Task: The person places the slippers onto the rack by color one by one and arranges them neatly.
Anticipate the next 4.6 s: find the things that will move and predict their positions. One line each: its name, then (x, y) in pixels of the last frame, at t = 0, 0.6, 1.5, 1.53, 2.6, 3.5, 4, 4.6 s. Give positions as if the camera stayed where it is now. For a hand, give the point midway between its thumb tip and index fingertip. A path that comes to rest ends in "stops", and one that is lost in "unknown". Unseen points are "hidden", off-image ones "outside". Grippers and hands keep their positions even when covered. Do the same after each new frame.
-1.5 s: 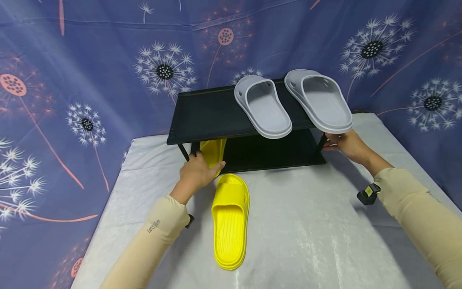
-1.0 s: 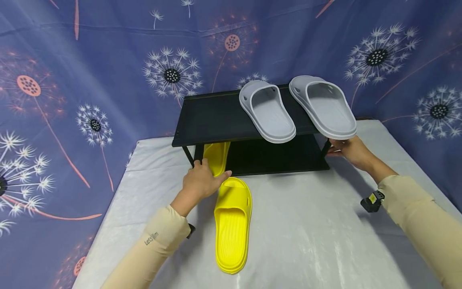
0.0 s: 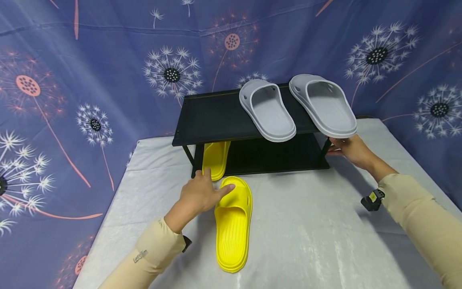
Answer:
left hand: (224, 178) (225, 190) (233, 208) (233, 209) (233, 224) (234, 232) stops

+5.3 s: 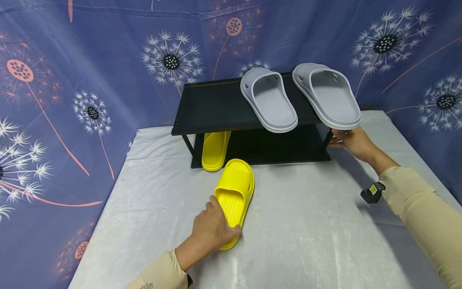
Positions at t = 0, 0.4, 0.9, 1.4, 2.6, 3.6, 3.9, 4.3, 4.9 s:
yellow slipper: (233, 203) (234, 200) (237, 195) (240, 187) (243, 166) (246, 156) (246, 154) (244, 151) (244, 148)
left hand: (230, 217) (232, 213) (233, 207) (237, 198) (243, 176) (247, 162) (247, 160) (247, 158) (248, 155)

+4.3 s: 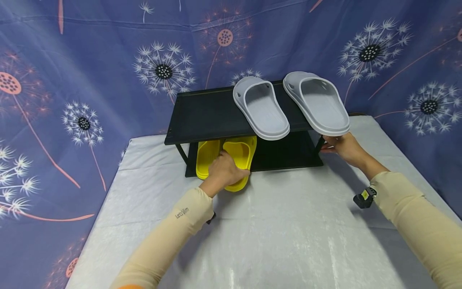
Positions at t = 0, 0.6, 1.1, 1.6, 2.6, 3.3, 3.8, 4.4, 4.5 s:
yellow slipper: (238, 157) (238, 154) (237, 153) (237, 152) (238, 148) stops
left hand: (240, 164) (241, 161) (242, 161) (240, 156) (243, 151) stops

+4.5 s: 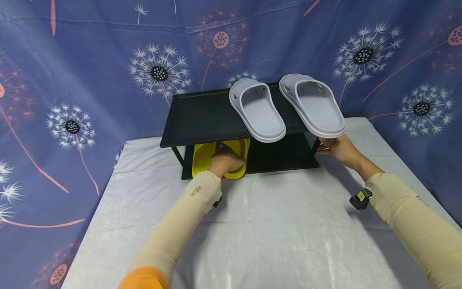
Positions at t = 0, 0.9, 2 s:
left hand: (238, 154) (234, 151) (221, 163)

